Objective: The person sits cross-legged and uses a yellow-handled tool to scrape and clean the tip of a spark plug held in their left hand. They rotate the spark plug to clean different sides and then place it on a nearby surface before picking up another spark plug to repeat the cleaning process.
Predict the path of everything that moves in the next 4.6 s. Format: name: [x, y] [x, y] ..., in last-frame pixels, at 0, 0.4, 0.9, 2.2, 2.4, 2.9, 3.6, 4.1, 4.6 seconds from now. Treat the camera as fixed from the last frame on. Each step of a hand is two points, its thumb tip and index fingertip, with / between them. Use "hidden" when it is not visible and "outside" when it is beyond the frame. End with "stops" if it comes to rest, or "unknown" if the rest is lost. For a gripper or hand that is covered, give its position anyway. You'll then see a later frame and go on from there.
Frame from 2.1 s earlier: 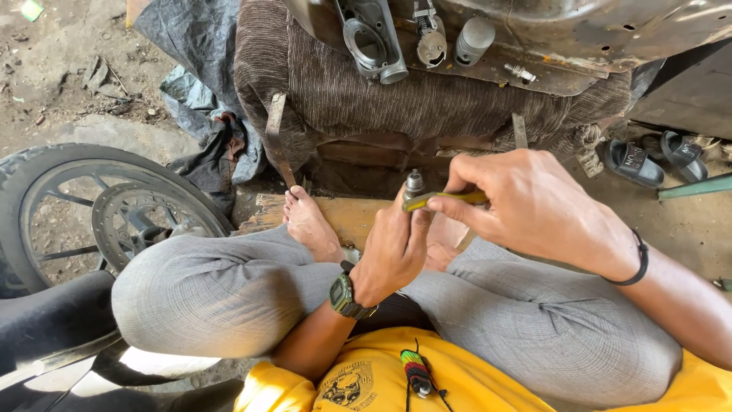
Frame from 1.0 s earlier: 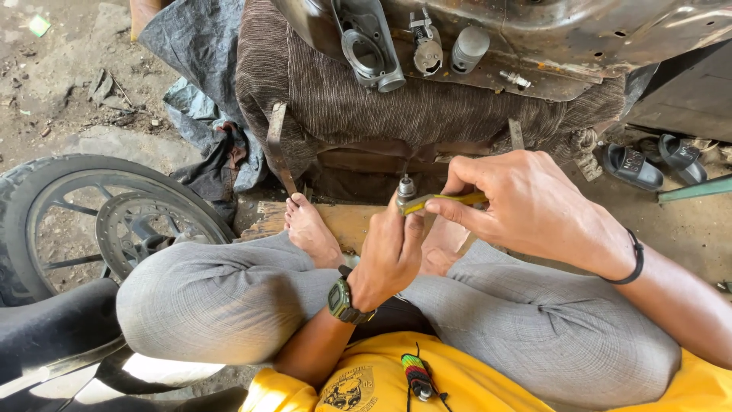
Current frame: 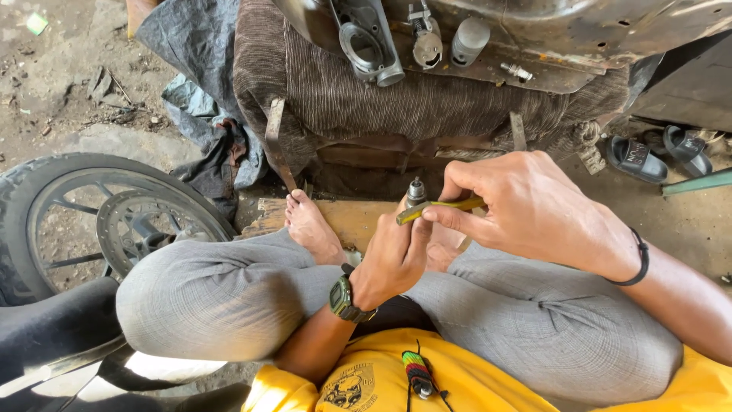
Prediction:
yellow-handled utility knife: [455, 206] [458, 203] [455, 209] [466, 188] [462, 194] [463, 189] [460, 192] [456, 200] [462, 191]
left hand: [426, 214]/[432, 215] [422, 213]/[433, 209] [431, 216]/[439, 205] [424, 215]/[431, 212] [427, 215]/[433, 216] [423, 211]/[432, 205] [418, 207]/[420, 204] [420, 205]/[420, 203] [422, 207]/[425, 198]
right hand: [431, 214]/[457, 206] [432, 211]/[455, 202] [429, 219]/[450, 209] [439, 202]/[467, 194] [438, 206]/[465, 197] [434, 201]/[463, 194] [433, 201]/[465, 195] stops

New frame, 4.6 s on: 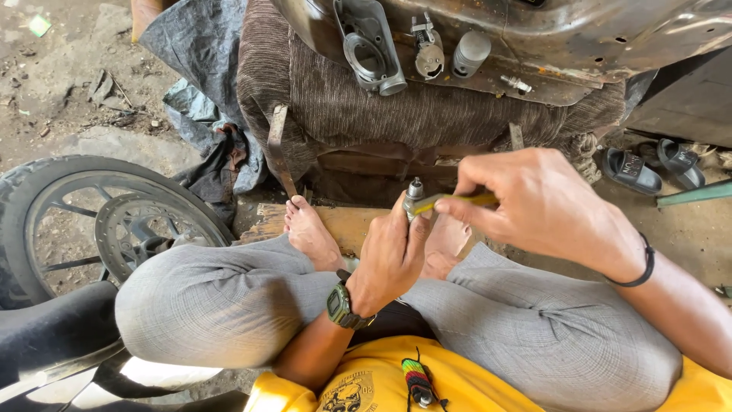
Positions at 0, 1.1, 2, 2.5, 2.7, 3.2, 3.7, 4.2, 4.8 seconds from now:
metal spark plug with dark tip: [413, 200] [411, 205] [411, 206] [418, 215] [417, 223] [416, 217] [422, 229] [418, 236] [415, 240]
yellow-handled utility knife: [465, 199] [468, 188] [468, 190] [469, 195] [465, 202] [464, 185] [464, 198] [459, 211] [456, 212]
left hand: [425, 214]/[427, 205] [426, 217]/[434, 212] [428, 218]/[428, 247] [435, 232]/[420, 259] [435, 236]/[424, 264] [435, 230]/[423, 259] [435, 246]/[419, 272] [422, 252]/[436, 266] [433, 253]/[437, 267]
right hand: [440, 212]/[471, 205] [444, 202]/[471, 196] [440, 208]/[466, 200] [443, 212]/[457, 203] [441, 222]/[449, 212] [445, 209]/[451, 199] [445, 221]/[447, 210] [440, 225]/[428, 215] [446, 218]/[424, 212]

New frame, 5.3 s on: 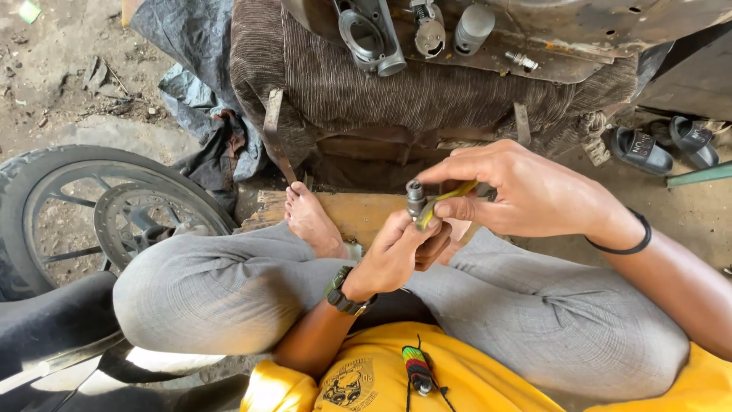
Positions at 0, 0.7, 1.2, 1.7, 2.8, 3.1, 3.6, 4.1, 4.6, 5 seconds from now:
yellow-handled utility knife: [462, 189] [463, 174] [465, 173] [467, 173] [468, 165] [466, 169] [459, 157] [462, 173] [465, 165] [472, 169]
left hand: [439, 213]/[417, 243] [406, 200]/[436, 190] [406, 204]/[416, 235] [410, 204]/[435, 194] [412, 205]/[423, 231] [409, 205]/[407, 236] [404, 211]/[403, 246] [407, 210]/[402, 248] [409, 209]/[409, 244] [414, 208]/[423, 215]
right hand: [437, 209]/[412, 182] [440, 190]/[423, 165] [436, 199]/[417, 159] [439, 182]/[446, 168] [443, 180]/[450, 168] [442, 185]/[448, 173] [440, 180]/[441, 169] [442, 191]/[442, 179] [440, 186]/[442, 175] [442, 183]/[446, 169]

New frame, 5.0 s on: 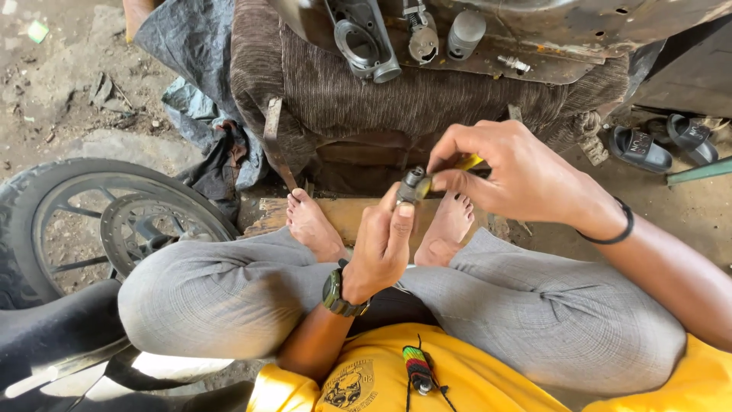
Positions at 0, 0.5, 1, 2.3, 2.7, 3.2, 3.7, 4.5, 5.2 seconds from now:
metal spark plug with dark tip: [408, 190] [404, 183] [407, 187] [410, 184] [407, 184] [408, 181] [406, 188] [404, 190] [407, 209]
yellow-handled utility knife: [462, 165] [458, 173] [453, 173] [449, 171] [451, 174] [458, 179] [456, 172] [452, 176] [448, 189]
left hand: [406, 203]/[417, 212] [411, 199]/[398, 208] [414, 199]/[396, 200] [421, 194]/[401, 197] [416, 197]/[398, 190] [395, 190]/[410, 203] [390, 191]/[398, 226] [413, 199]/[408, 183] [396, 210]/[401, 240]
right hand: [433, 179]/[438, 166] [431, 177]/[434, 165] [428, 183]/[440, 172] [426, 180]/[443, 176] [426, 182]/[442, 176] [429, 185]/[412, 157] [427, 185]/[405, 167] [421, 190]/[397, 168] [430, 201]/[395, 186]

